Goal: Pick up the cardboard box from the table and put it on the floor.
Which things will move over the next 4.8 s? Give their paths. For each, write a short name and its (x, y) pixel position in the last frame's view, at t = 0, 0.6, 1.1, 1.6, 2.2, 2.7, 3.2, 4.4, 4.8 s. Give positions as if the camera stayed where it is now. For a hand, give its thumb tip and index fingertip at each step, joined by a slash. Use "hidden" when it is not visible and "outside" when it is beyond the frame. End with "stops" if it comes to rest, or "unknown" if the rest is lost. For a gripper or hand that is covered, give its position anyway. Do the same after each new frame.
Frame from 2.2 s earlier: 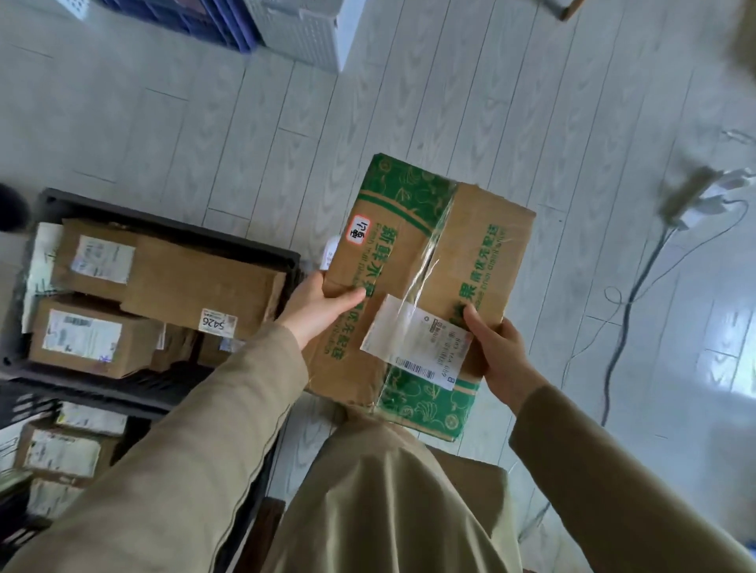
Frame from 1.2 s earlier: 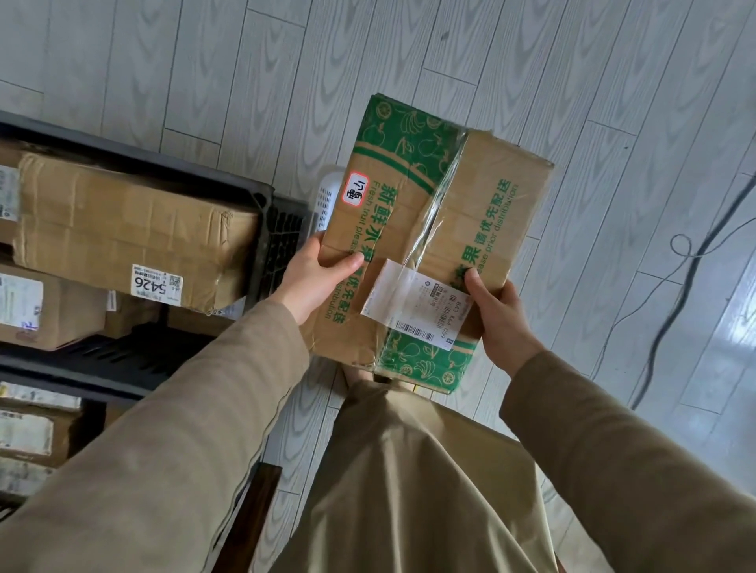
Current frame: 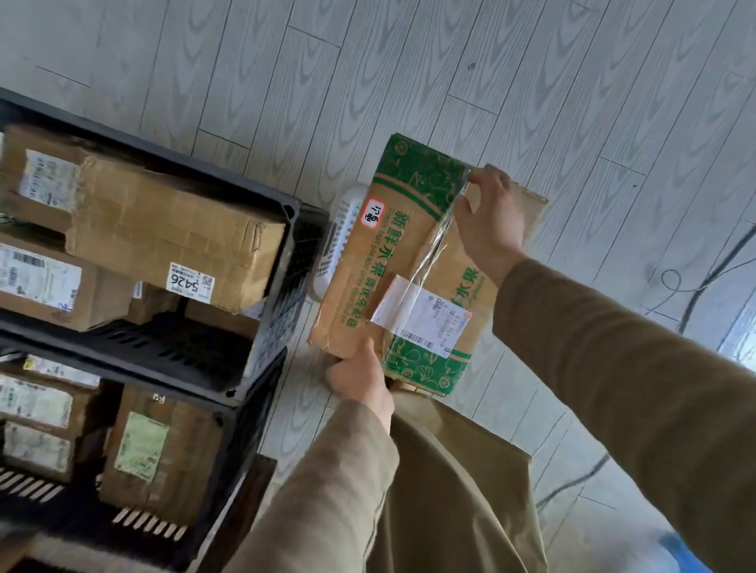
cardboard box with green print: (423, 266) (423, 263) (427, 278) (436, 302) (420, 289) (415, 295) (416, 280) (416, 270) (411, 269)
left hand: (369, 336)/(361, 350) (395, 330)/(396, 344) (379, 338)/(383, 353) (364, 305)/(333, 324) (348, 269)/(318, 263) (342, 277)/(320, 260) (345, 262)/(323, 245) (346, 254)/(326, 241) (343, 255)/(322, 242)
right hand: (464, 192)/(471, 173) (443, 182)/(465, 161) (468, 190)/(501, 172) (525, 276)/(561, 283) (492, 322)/(503, 324) (487, 330)/(500, 327) (490, 314)/(503, 312) (492, 302)/(494, 298) (490, 300)/(492, 296)

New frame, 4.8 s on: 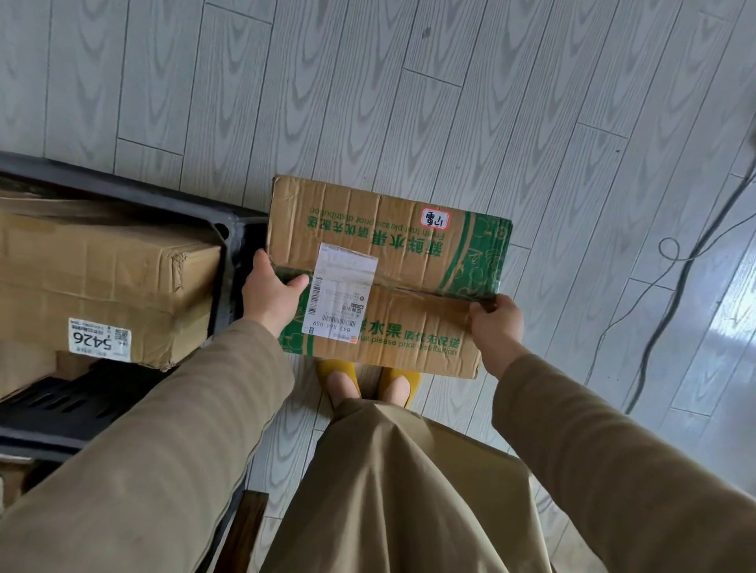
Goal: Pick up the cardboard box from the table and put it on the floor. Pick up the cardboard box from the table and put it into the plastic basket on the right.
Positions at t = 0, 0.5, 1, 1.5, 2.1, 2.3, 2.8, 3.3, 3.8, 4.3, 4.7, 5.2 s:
left hand: (300, 273)/(275, 259) (303, 274)/(272, 260) (257, 295)/(233, 281) outside unknown
right hand: (479, 303)/(481, 298) (476, 313)/(479, 304) (427, 282)/(414, 281) (147, 218)/(199, 264) unknown

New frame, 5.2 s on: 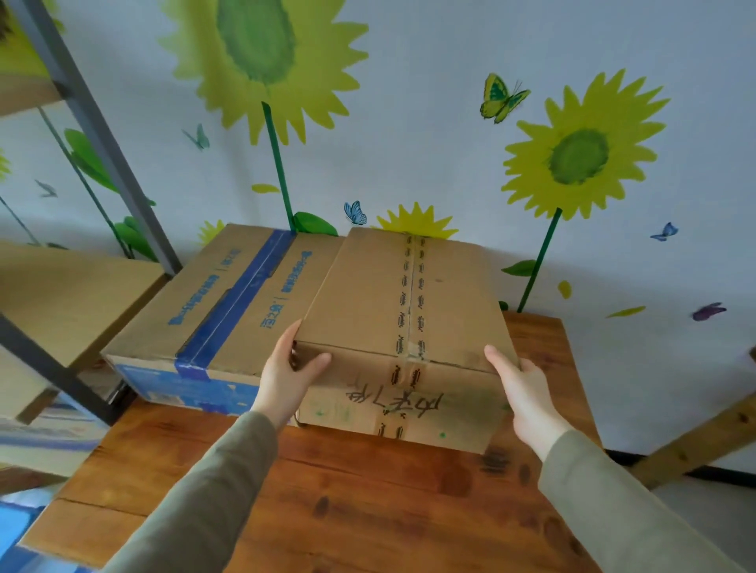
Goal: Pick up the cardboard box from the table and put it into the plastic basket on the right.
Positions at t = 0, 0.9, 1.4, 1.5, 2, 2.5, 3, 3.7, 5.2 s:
brown cardboard box with black-printed tape: (404, 333) (440, 282) (437, 279) (436, 281) (436, 313) (435, 317) (433, 314) (424, 319) outside
left hand: (327, 355)/(302, 319) (335, 229)/(313, 188) (311, 208)/(329, 214) (301, 209)/(333, 214) (352, 211)/(350, 208) (352, 206)/(350, 215) (366, 327)/(343, 304) (351, 304)/(346, 286) outside
right hand: (484, 343)/(491, 351) (546, 231)/(556, 214) (576, 218)/(546, 223) (586, 234)/(545, 234) (603, 226)/(566, 235) (612, 246)/(562, 249) (507, 338)/(512, 334) (508, 315)/(512, 313) outside

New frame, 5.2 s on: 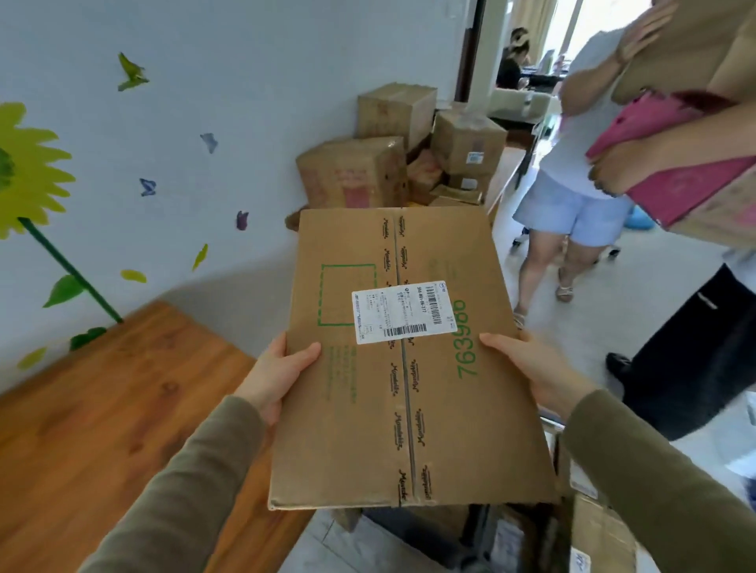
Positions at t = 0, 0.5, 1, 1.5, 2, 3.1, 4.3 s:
brown cardboard box with black-printed tape: (404, 352) (481, 336) (484, 367) (464, 415) (455, 432) (445, 433) (449, 431)
left hand: (323, 346)/(318, 333) (414, 313)/(409, 310) (436, 339)/(431, 337) (422, 387)/(419, 383) (415, 406)/(414, 403) (406, 412)/(404, 410) (410, 408)/(402, 411)
right hand: (476, 335)/(481, 335) (546, 333)/(543, 342) (537, 373)/(536, 383) (507, 422)/(509, 430) (495, 441)/(495, 450) (487, 446)/(486, 451) (488, 447)/(490, 457)

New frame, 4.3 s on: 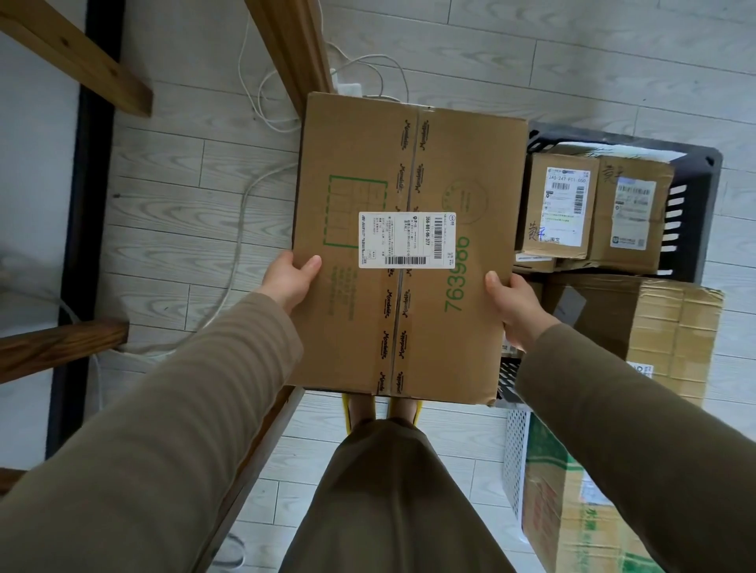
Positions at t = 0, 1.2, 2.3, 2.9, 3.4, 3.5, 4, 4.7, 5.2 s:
brown cardboard box with black-printed tape: (405, 248) outside hidden hidden hidden hidden hidden hidden hidden

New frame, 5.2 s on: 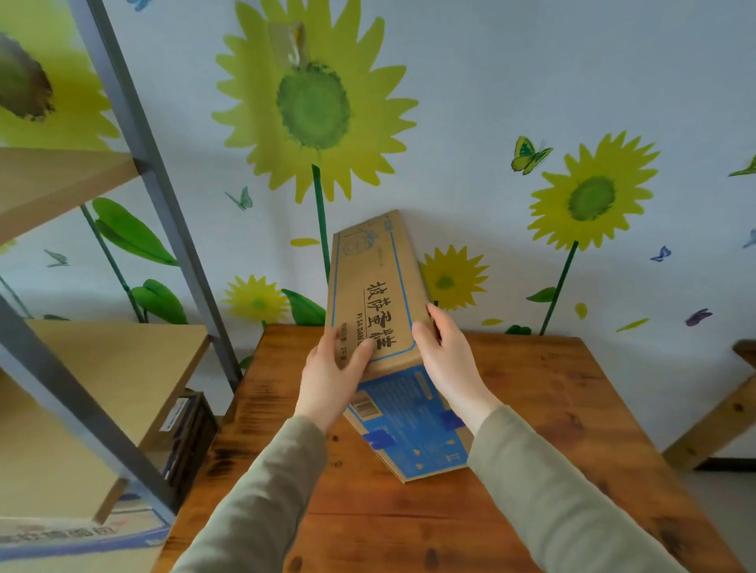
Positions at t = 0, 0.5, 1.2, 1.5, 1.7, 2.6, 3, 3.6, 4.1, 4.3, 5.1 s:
cardboard box with blue tape: (392, 343) (459, 348) (472, 348) (481, 345) (498, 344) (519, 345) (512, 349) (506, 341) (504, 352) (498, 358) (501, 372)
left hand: (371, 340)/(340, 322) (452, 335)/(419, 307) (416, 332)/(412, 322) (426, 378)/(395, 378) (435, 385)/(400, 394) (449, 387)/(429, 408) (441, 380)/(421, 392) (438, 373)/(402, 363) (435, 373)/(400, 370) (435, 365)/(399, 356) (438, 369)/(398, 353)
right hand: (416, 319)/(427, 296) (510, 331)/(516, 316) (452, 336)/(480, 306) (495, 325)/(517, 300) (523, 323)/(541, 294) (578, 325)/(572, 306) (591, 337)/(586, 320) (598, 351)/(589, 345) (590, 366)/(582, 353) (585, 372)/(580, 358) (575, 347)/(570, 341)

